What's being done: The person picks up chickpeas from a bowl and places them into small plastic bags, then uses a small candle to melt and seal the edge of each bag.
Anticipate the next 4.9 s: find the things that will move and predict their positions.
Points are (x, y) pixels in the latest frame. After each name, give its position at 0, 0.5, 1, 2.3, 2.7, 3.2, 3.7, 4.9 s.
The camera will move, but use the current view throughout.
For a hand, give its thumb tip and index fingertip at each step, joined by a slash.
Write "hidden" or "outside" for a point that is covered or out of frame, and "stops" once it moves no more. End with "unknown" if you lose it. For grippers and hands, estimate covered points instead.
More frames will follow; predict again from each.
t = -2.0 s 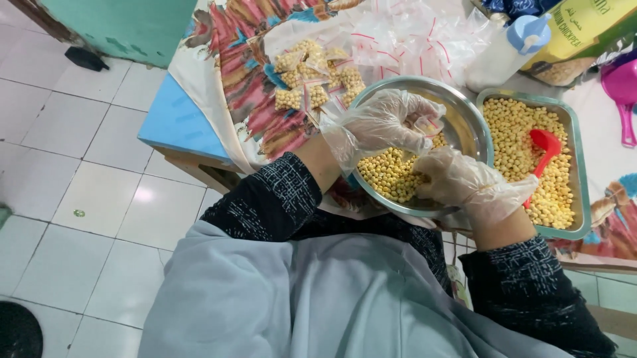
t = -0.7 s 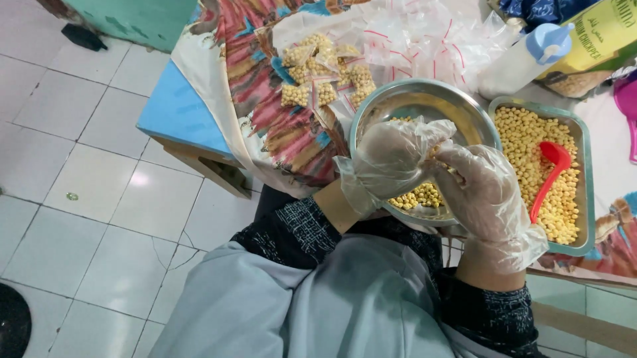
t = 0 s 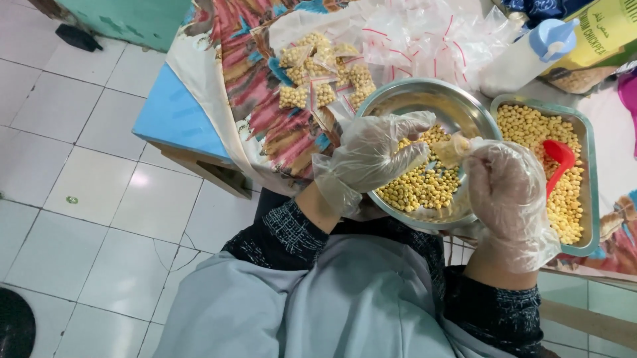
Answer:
small clear zip bag with chickpeas: (451, 150) (446, 158) (457, 158) (450, 161) (444, 161) (449, 162) (448, 167) (451, 169)
left hand: (422, 148)/(426, 126) (457, 176)/(465, 164) (458, 173)/(459, 175) (456, 179)/(457, 170) (452, 170)/(453, 161) (452, 166)/(464, 164) (445, 167)/(449, 168) (459, 177)/(458, 170)
right hand: (485, 156)/(479, 167) (476, 164)/(469, 166) (456, 178)/(452, 161) (455, 170)/(458, 166) (446, 175)/(451, 169) (460, 170)/(464, 164) (453, 168)/(459, 164) (446, 170)/(455, 170)

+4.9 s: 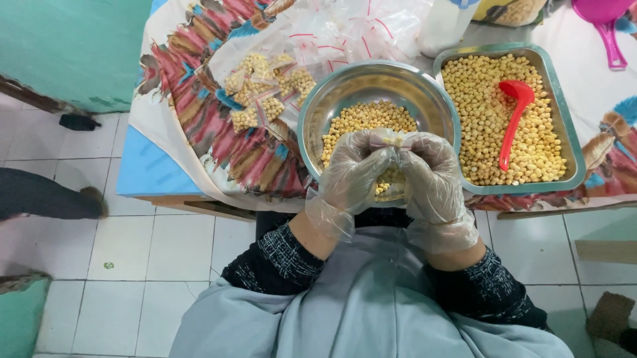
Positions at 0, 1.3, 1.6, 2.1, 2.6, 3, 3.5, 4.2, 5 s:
small clear zip bag with chickpeas: (394, 145) (401, 158) (407, 155) (403, 165) (395, 166) (390, 164) (391, 160) (388, 157) (395, 155)
left hand: (404, 151)/(402, 144) (395, 147)/(395, 152) (375, 155)/(383, 145) (421, 180)/(424, 162) (408, 181)/(414, 161) (403, 175)/(405, 156) (396, 173)/(409, 150) (394, 160)/(405, 158) (408, 161)/(413, 151)
right hand: (389, 148)/(399, 145) (417, 150)/(426, 143) (434, 148)/(440, 141) (431, 154)/(439, 149) (392, 167)/(410, 149) (393, 168)/(397, 153) (405, 167)/(401, 156) (399, 161)/(407, 158) (404, 156)/(412, 154)

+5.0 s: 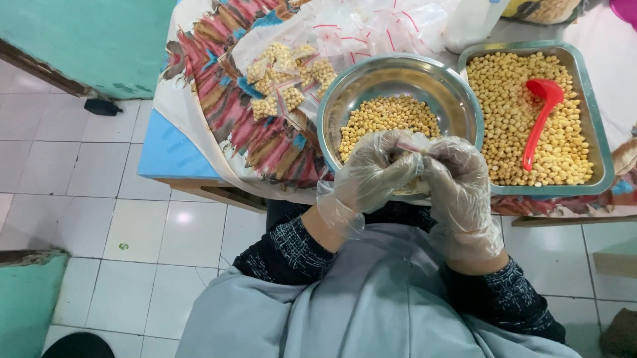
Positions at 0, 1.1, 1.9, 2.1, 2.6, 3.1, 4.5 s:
small clear zip bag with chickpeas: (413, 151) (421, 157) (406, 167) (395, 166) (404, 167) (402, 163) (399, 167)
left hand: (426, 158)/(432, 148) (421, 160)/(429, 157) (392, 155)/(393, 159) (384, 158)/(387, 162) (403, 168)/(404, 165) (391, 153)/(395, 155) (392, 157)/(388, 162)
right hand: (421, 154)/(430, 152) (423, 150)/(429, 148) (423, 160)/(427, 155) (413, 157)/(420, 151) (407, 166)/(414, 160) (418, 151)/(422, 151) (403, 160)/(411, 153)

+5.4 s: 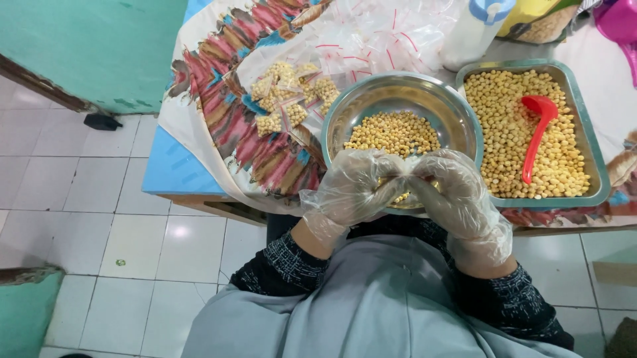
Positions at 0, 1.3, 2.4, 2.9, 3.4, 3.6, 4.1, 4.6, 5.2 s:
small clear zip bag with chickpeas: (405, 178) (406, 182) (410, 186) (404, 188) (408, 187) (407, 187) (427, 193) (428, 190) (420, 191)
left hand: (408, 179)/(405, 181) (400, 174)/(400, 178) (408, 185)/(405, 182) (404, 185)/(398, 188) (411, 190)/(408, 191) (410, 187)/(408, 188) (422, 187)/(423, 189) (420, 180)/(419, 184) (416, 185)/(414, 186)
right hand: (405, 175)/(412, 169) (412, 173)/(417, 165) (406, 178)/(412, 172) (408, 178)/(412, 174) (404, 182)/(406, 175) (406, 182)/(405, 176) (435, 182)/(434, 178) (439, 178)/(439, 172) (424, 185)/(424, 181)

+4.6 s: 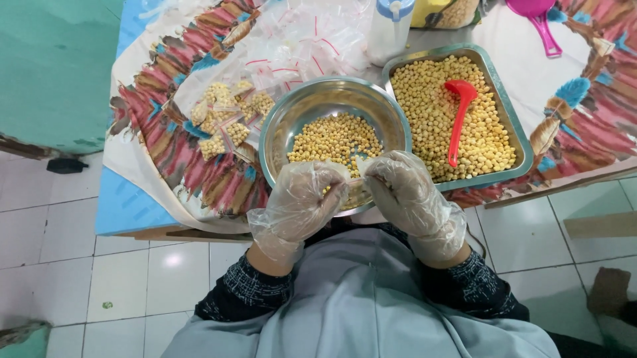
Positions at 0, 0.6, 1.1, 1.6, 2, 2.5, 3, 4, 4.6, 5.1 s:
left hand: (345, 180)/(347, 184) (345, 185)/(345, 187) (340, 179)/(340, 182) (340, 189)/(338, 189) (338, 188)/(336, 189) (340, 189)/(338, 191) (348, 185)/(339, 180) (338, 186)/(337, 184) (340, 185)/(331, 182) (356, 191)/(343, 185)
right hand: (365, 175)/(364, 169) (351, 185)/(350, 181) (355, 175)/(354, 172) (348, 182)/(349, 180) (351, 180)/(351, 176) (348, 185)/(349, 181) (345, 186)/(346, 184) (355, 175)/(355, 173) (347, 179)/(349, 180) (346, 184)/(344, 184)

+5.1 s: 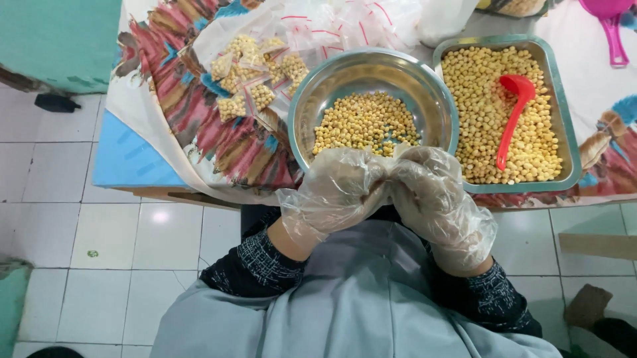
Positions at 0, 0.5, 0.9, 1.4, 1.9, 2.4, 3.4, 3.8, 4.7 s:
small clear zip bag with chickpeas: (388, 183) (387, 186) (390, 184) (387, 184) (390, 184) (391, 175) (391, 184) (378, 202) (261, 134)
left hand: (398, 183)/(383, 174) (383, 184)/(377, 183) (376, 178)/(372, 177) (363, 165)/(366, 159) (362, 166)/(401, 171) (400, 191)/(403, 173) (381, 185)/(385, 179) (361, 214)/(360, 193) (227, 134)/(253, 146)
right hand: (391, 174)/(389, 174) (390, 176)/(393, 173) (402, 171)/(405, 168) (397, 170)/(402, 171) (401, 175)/(407, 172) (401, 189)/(395, 159) (400, 183)/(401, 177) (386, 203)/(391, 197) (289, 118)/(294, 132)

